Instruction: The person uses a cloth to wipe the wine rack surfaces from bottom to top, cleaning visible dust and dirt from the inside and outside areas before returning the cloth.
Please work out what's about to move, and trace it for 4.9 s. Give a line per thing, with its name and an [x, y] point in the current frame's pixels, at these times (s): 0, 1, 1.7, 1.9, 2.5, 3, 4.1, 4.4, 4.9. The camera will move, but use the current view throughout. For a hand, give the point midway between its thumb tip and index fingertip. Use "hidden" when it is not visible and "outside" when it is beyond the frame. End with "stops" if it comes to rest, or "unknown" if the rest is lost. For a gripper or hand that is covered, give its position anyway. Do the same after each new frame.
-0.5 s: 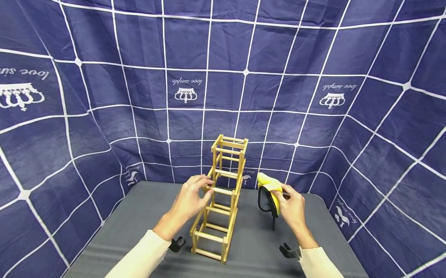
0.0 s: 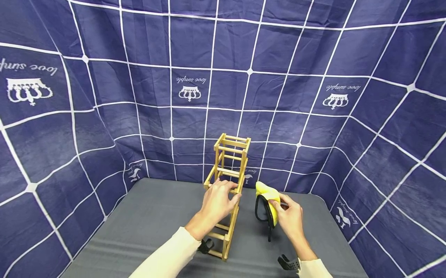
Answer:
wooden wine rack: [226, 192] [239, 187] [246, 191] [246, 191] [252, 192] stops
yellow and black cloth: [267, 204] [269, 215] [267, 219] [266, 224] [231, 233] [213, 239] [242, 237] [257, 235] [212, 239]
left hand: [237, 192] [226, 191] [216, 192] [200, 206] [206, 217] stops
right hand: [270, 199] [273, 211] [270, 217] [266, 219] [229, 235] [204, 245] [240, 241] [255, 239] [211, 242]

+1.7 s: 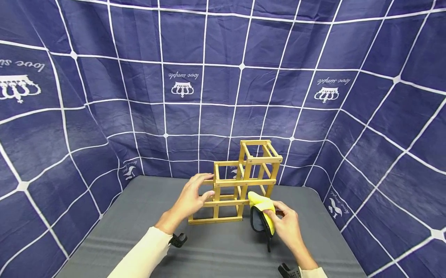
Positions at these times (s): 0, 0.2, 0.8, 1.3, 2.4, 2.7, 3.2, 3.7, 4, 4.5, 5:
wooden wine rack: [240, 185] [241, 186] [246, 186] stops
yellow and black cloth: [261, 212] [260, 217] [226, 226] [208, 234] [237, 230] [252, 228] [208, 233] [204, 221] [201, 227] [202, 219] [221, 220]
left hand: [210, 187] [195, 201] [201, 212] stops
right hand: [264, 209] [260, 212] [224, 229] [200, 239] [235, 234] [250, 232] [207, 236] [203, 227] [199, 232] [202, 223] [221, 226]

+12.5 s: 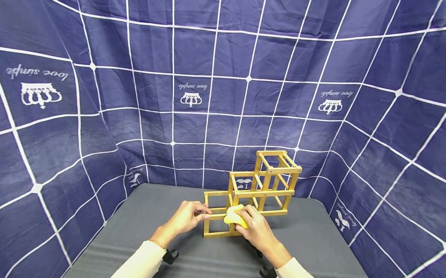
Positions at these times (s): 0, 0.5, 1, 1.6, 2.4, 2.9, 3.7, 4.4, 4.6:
yellow and black cloth: [236, 216] [243, 210] [266, 204] [266, 208] [292, 211] [292, 213] [270, 206] [240, 205] [254, 205]
right hand: [234, 221] [241, 214] [265, 208] [265, 212] [296, 205] [292, 205] [272, 199] [241, 201] [255, 201]

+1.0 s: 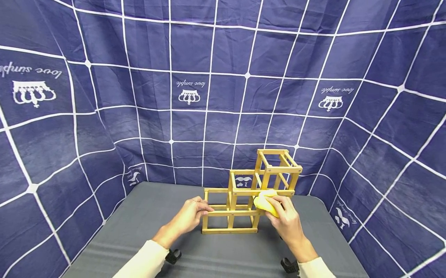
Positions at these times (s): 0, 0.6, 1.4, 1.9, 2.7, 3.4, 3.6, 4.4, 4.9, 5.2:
yellow and black cloth: [266, 203] [266, 207] [292, 210] [292, 211] [269, 204] [239, 204] [253, 203] [292, 200] [266, 191] [265, 195]
right hand: [264, 206] [264, 210] [295, 204] [292, 203] [272, 198] [240, 200] [254, 199] [297, 197] [275, 185] [269, 189]

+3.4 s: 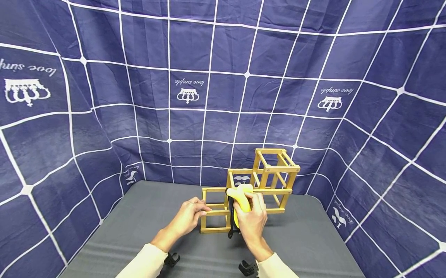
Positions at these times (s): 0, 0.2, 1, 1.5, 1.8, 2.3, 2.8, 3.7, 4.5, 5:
yellow and black cloth: [238, 205] [252, 204] [291, 201] [265, 191] [264, 196] [264, 194] [297, 195] [293, 194] [284, 184] [265, 183]
right hand: [239, 201] [253, 200] [295, 197] [274, 186] [268, 190] [272, 188] [310, 192] [300, 184] [293, 175] [271, 175]

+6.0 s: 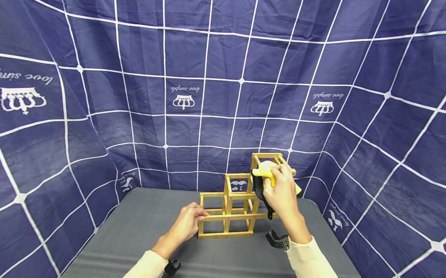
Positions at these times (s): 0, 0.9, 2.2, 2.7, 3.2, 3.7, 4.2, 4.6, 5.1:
wooden wine rack: [249, 196] [250, 196] [242, 197] [239, 197] [239, 197] [247, 203] [245, 200] stops
yellow and black cloth: [266, 178] [230, 202] [296, 239] [287, 238] [284, 238] [288, 234] [263, 235] [240, 232] [233, 238]
left hand: [202, 219] [200, 219] [217, 192] [242, 206] [254, 210] [243, 221] [228, 214] stops
right hand: [268, 179] [231, 205] [300, 233] [290, 232] [286, 230] [293, 229] [265, 241] [239, 226] [231, 233]

